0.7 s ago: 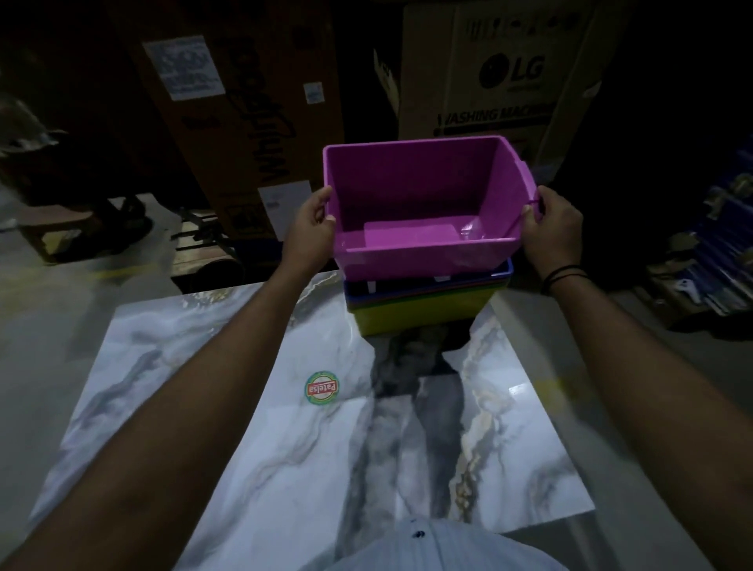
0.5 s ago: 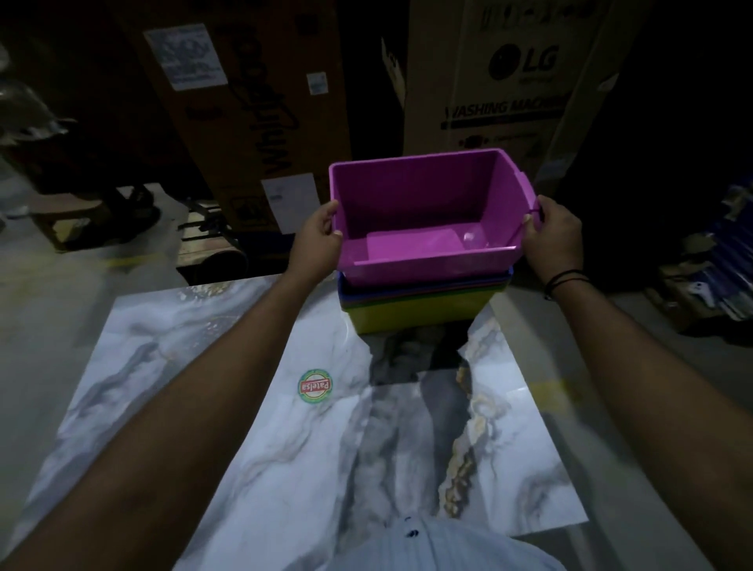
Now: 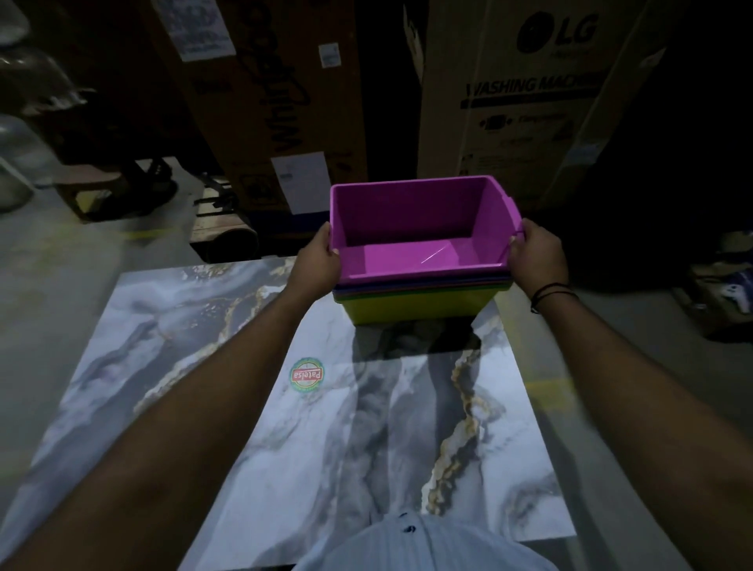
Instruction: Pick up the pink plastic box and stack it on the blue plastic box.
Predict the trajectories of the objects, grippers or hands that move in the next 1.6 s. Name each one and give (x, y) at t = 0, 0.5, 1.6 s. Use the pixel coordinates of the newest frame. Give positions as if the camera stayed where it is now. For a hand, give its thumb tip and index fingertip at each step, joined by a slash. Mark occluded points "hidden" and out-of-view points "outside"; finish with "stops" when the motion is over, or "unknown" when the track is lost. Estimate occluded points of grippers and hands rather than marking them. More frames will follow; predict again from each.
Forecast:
left hand: (338, 246)/(348, 230) (352, 249)/(341, 233) (359, 254)/(336, 233)

